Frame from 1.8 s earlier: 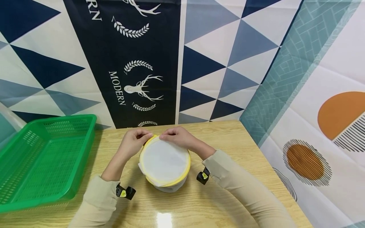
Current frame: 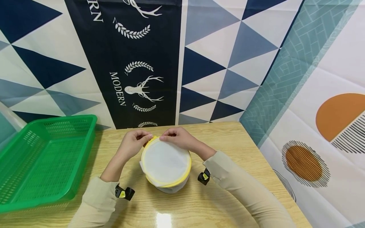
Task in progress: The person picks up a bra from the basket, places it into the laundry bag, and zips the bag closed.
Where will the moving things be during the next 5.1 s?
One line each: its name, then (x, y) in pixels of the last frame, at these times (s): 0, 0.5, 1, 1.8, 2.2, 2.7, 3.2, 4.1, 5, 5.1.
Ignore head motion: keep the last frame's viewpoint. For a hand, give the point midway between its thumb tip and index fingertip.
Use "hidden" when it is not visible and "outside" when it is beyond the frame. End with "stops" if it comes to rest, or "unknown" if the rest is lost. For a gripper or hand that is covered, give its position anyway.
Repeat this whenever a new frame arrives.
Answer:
right hand: (166, 139) (167, 139) (168, 139) (169, 139) (169, 139) (169, 140) (169, 140) (172, 137) (174, 135) (174, 135)

